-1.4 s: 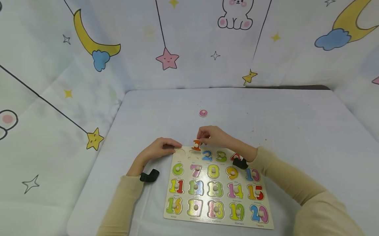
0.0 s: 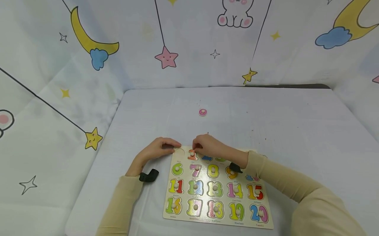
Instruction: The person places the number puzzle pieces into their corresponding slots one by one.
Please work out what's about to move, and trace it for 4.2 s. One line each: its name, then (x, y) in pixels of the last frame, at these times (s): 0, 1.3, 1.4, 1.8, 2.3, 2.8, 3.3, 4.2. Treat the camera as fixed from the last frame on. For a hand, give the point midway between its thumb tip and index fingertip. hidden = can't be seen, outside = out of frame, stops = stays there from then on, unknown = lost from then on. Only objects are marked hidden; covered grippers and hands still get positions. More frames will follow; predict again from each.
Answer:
pink number 0 puzzle piece: (203, 112) (202, 113) (202, 113) (201, 113) (201, 114) (206, 116) (206, 118) (187, 138)
right hand: (194, 152) (206, 110) (205, 111) (204, 111) (204, 112) (206, 114) (207, 117) (187, 133)

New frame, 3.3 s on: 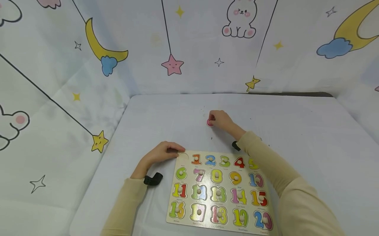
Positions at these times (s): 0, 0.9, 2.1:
pink number 0 puzzle piece: (210, 123) (191, 142) (183, 157)
right hand: (211, 122) (191, 138) (183, 155)

